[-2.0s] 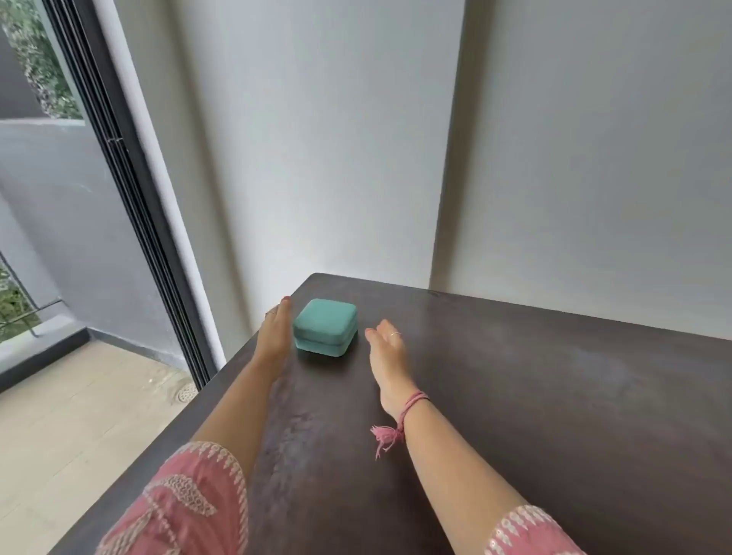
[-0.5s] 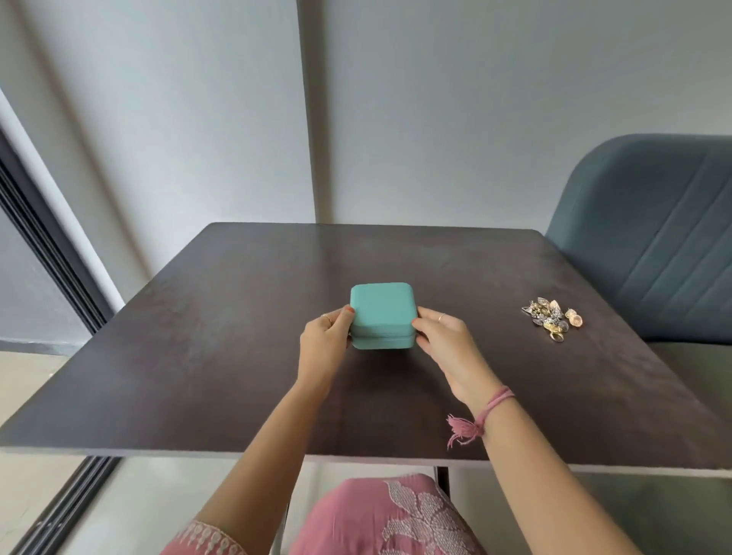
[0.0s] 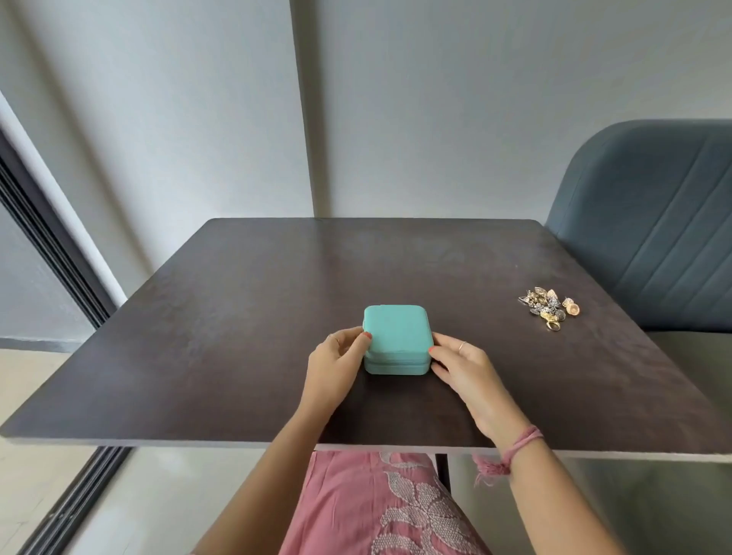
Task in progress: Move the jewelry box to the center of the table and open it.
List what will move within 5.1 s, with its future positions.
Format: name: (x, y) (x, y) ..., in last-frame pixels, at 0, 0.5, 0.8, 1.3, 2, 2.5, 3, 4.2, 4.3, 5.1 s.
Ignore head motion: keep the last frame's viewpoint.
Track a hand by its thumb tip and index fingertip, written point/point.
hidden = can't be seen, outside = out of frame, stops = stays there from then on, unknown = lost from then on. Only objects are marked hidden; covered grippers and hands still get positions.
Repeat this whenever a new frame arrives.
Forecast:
left hand: (368, 334)/(363, 325) (388, 377)/(374, 296) (390, 373)/(376, 291) (392, 373)/(380, 293) (391, 373)/(380, 296) (394, 374)/(368, 289) (399, 393)/(358, 336) (380, 365)/(378, 374) (370, 367)/(368, 373) (356, 308)/(360, 309)
right hand: (430, 351)/(423, 333) (419, 310)/(400, 301) (426, 312)/(401, 309) (411, 312)/(397, 311) (444, 334)/(432, 339) (400, 388)/(400, 380) (437, 317)/(441, 307) (413, 325)/(411, 303) stops

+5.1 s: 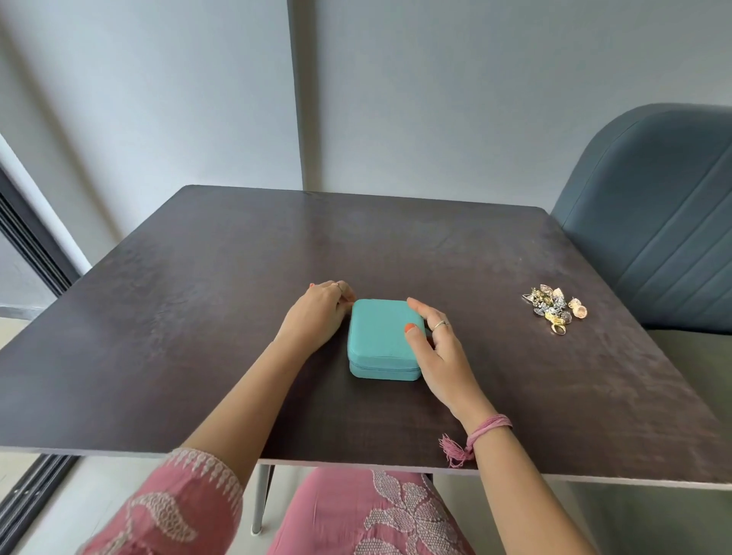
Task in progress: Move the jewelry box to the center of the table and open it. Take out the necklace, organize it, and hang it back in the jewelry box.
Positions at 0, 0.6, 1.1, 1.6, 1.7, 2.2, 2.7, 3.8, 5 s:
turquoise jewelry box: (385, 339) (385, 340) (380, 339) (382, 313) (382, 311) (378, 310) (381, 310) (359, 306) (369, 321)
gold necklace with ring pendant: hidden hidden (395, 319) (395, 319) (395, 319) (395, 319) (396, 319) (383, 306) (433, 285)
left hand: (345, 299)/(349, 300) (364, 372)/(344, 288) (368, 380)/(343, 282) (374, 367)/(358, 280) (369, 318)/(362, 275) (357, 304)/(362, 262) (358, 306)/(360, 263) (342, 299)/(350, 258) (441, 243)/(447, 225)
right hand: (408, 325)/(407, 300) (390, 357)/(405, 301) (400, 333)/(401, 299) (418, 263)/(409, 275) (421, 268)/(412, 269) (410, 270)/(412, 268) (400, 273)/(405, 269) (409, 250)/(410, 252) (471, 213)/(479, 214)

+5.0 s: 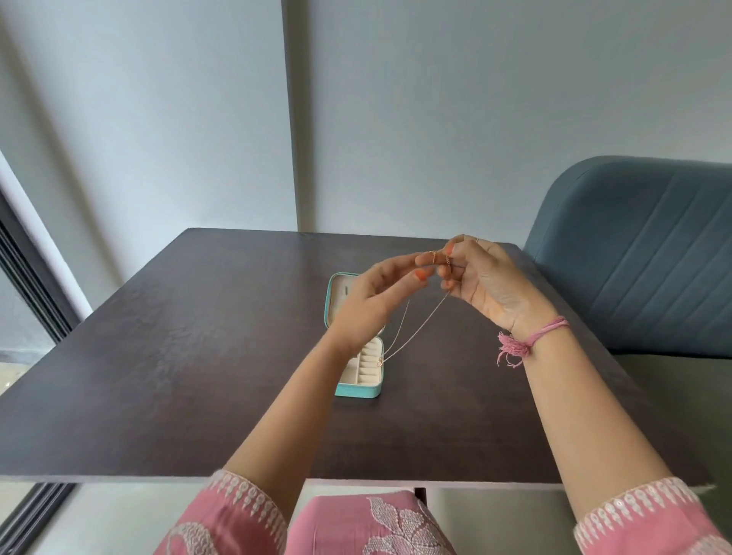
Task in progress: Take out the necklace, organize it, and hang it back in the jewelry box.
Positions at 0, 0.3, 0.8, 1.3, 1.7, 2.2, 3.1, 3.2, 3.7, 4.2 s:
gold necklace with ring pendant: (414, 311) (423, 311) (433, 305) (461, 283) (474, 274) (480, 274) (481, 287) (481, 289) (453, 327) (430, 355)
left hand: (420, 276)/(424, 261) (423, 265)/(429, 262) (427, 273)/(431, 269) (440, 318)/(444, 316) (449, 352)/(453, 341) (431, 346)/(449, 337) (431, 356)/(433, 347) (433, 359)/(435, 351) (431, 395)/(438, 385) (431, 406)/(434, 407)
right hand: (444, 251)/(449, 252) (446, 254)/(442, 245) (438, 245)/(431, 240) (470, 208)/(463, 206) (491, 192)/(484, 191) (497, 192)/(488, 184) (506, 213)/(496, 197) (502, 215)/(496, 199) (458, 260)/(452, 251) (426, 310)/(420, 305)

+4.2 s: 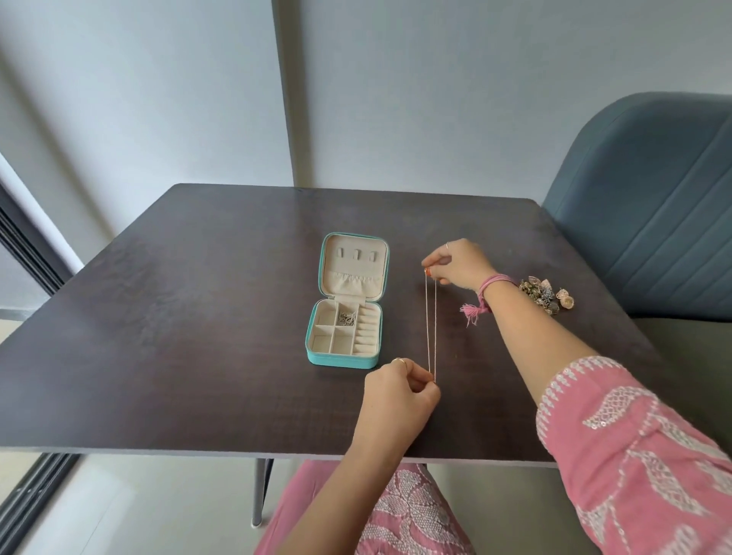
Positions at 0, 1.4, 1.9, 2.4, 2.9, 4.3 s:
gold necklace with ring pendant: (431, 326) (424, 343) stops
silver chain necklace: (345, 317) (345, 317) (349, 307) (354, 295) (359, 279) (417, 252)
left hand: (431, 379)/(434, 380) (356, 330)/(323, 292) (367, 343)/(325, 296) (363, 342)/(318, 290) (351, 324)/(314, 273) (416, 142)/(406, 132)
right hand: (431, 273)/(424, 267) (373, 254)/(375, 252) (347, 308)/(359, 310) (347, 301)/(350, 307) (372, 234)/(374, 246) (432, 138)/(425, 134)

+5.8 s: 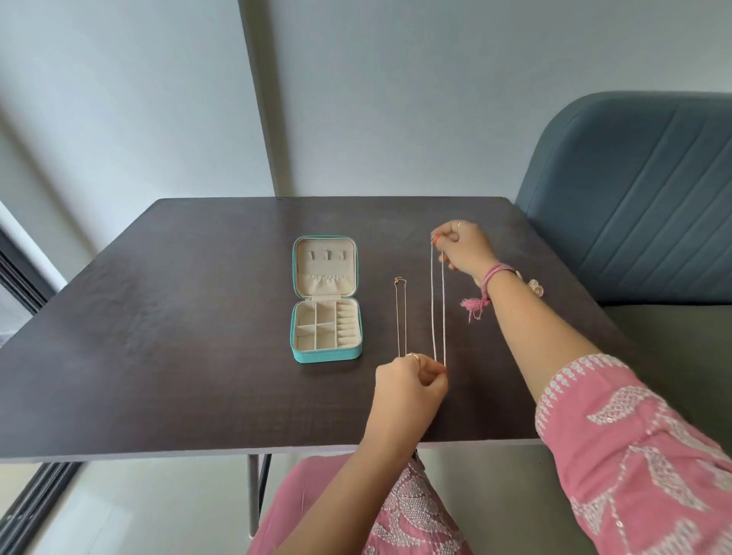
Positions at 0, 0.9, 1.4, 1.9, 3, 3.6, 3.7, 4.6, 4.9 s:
gold necklace with ring pendant: (401, 325) (401, 325) (401, 325) (397, 329) (381, 302) (364, 238) (375, 248) hidden (333, 327)
silver chain necklace: (438, 303) (431, 324) (435, 335) (437, 350) stops
left hand: (441, 370)/(446, 370) (446, 378)/(446, 381) (432, 351)/(436, 355) (367, 305)/(374, 309) (386, 238)/(396, 239) (403, 169)/(409, 179) (399, 162)/(407, 172) (367, 145)/(380, 141) (352, 138)/(367, 127)
right hand: (439, 238)/(432, 238) (426, 270)/(423, 269) (430, 268)/(425, 270) (404, 274)/(402, 277) (403, 228)/(401, 239) (412, 152)/(407, 161) (408, 146)/(404, 157) (377, 214)/(368, 212) (372, 243)/(360, 233)

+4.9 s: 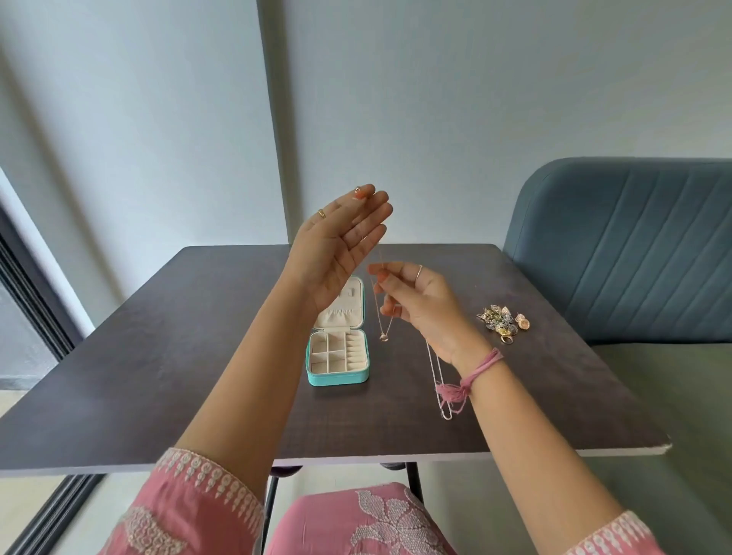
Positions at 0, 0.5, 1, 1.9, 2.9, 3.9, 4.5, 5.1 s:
gold necklace with ring pendant: (374, 280) (358, 271) (364, 278) (369, 262) (343, 263) (348, 267) (350, 274) (347, 279)
left hand: (365, 198)/(376, 191) (344, 208)/(356, 199) (360, 220)/(374, 214) (363, 233)/(390, 244) (336, 221)/(360, 219) (337, 226)/(357, 224) (348, 242)/(373, 229) (363, 249)/(380, 242)
right hand: (379, 276)/(369, 268) (376, 310)/(364, 300) (378, 257)/(372, 254) (395, 212)/(391, 217) (370, 295)/(359, 292) (388, 295)/(376, 293) (395, 310)/(386, 309) (372, 310)/(364, 303)

